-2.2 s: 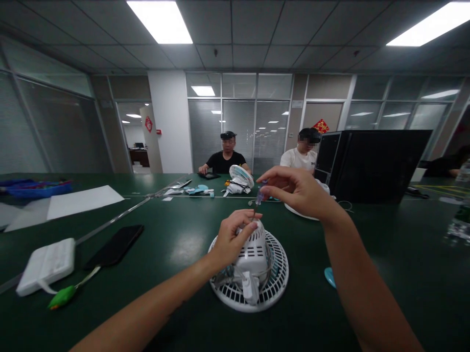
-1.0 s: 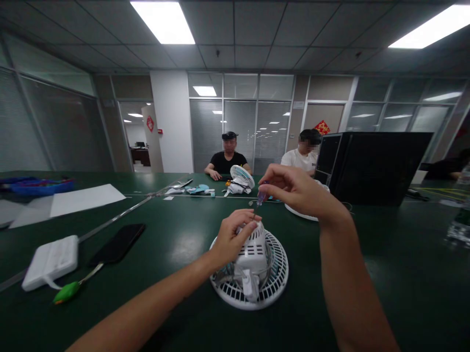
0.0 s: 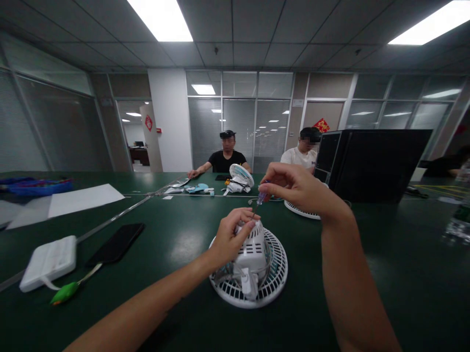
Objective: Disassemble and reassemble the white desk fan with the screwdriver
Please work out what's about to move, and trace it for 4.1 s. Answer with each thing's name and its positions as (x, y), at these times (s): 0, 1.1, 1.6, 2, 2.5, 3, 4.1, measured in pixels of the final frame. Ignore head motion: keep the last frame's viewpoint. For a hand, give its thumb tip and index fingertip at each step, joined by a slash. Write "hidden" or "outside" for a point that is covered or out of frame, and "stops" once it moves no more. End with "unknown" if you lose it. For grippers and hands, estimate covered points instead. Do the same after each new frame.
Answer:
small purple-handled screwdriver: (259, 200) (252, 199) (257, 199) (246, 196) stops
right hand: (256, 187)/(262, 189) (251, 187)/(242, 183) (255, 186)/(247, 176) (241, 185)/(227, 172) (235, 179)/(225, 179) (241, 181)/(227, 171) (237, 181)/(228, 177)

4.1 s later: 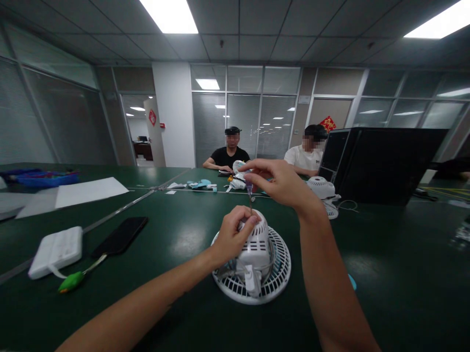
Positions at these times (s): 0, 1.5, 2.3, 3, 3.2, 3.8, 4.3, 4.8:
small purple-handled screwdriver: (250, 193) (299, 251) stops
round light blue cap: (352, 283) (332, 276) (245, 212) (230, 220) stops
left hand: (256, 217)/(253, 227) (260, 232)/(251, 209) (260, 232)/(249, 209) (261, 232)/(246, 206) (261, 232)/(246, 206) (251, 218)/(251, 211) (251, 218)/(255, 211) (253, 225)/(249, 205)
right hand: (243, 177)/(234, 173) (333, 279)/(322, 255) (263, 220)/(252, 204) (254, 226)/(246, 217) (253, 227)/(247, 218) (250, 226)/(247, 220) (251, 217)/(255, 220) (254, 217)/(248, 211)

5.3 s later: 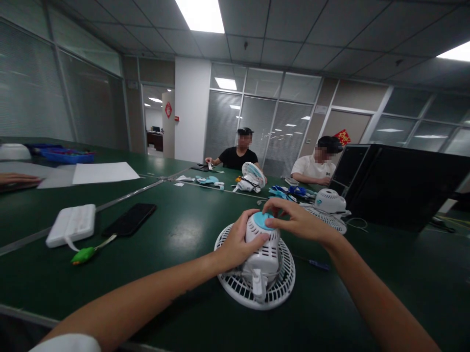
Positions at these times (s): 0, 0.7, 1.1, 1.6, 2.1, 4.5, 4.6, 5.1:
white desk fan: (256, 262) (257, 263) (257, 263) (257, 263) (257, 262) hidden (392, 276) (393, 273)
round light blue cap: (264, 220) (262, 222) (264, 221) (265, 221) (265, 219) hidden (403, 235) (394, 233)
left hand: (268, 235)/(262, 214) (268, 236)/(262, 215) (269, 236)/(261, 214) (270, 236)/(262, 214) (270, 235)/(263, 214) (229, 242)/(232, 234) stops
right hand: (262, 221)/(263, 217) (256, 211)/(278, 224) (264, 218)/(260, 211) (265, 219)/(254, 216) (257, 221)/(267, 219) unknown

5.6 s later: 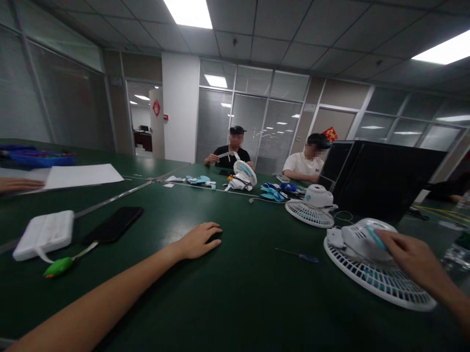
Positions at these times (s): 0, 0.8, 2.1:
white desk fan: (373, 262) (371, 260) (344, 230)
round light blue cap: (375, 236) (345, 288) (345, 288)
right hand: (374, 232)/(370, 243) (350, 247)/(346, 221) (368, 224)/(357, 228)

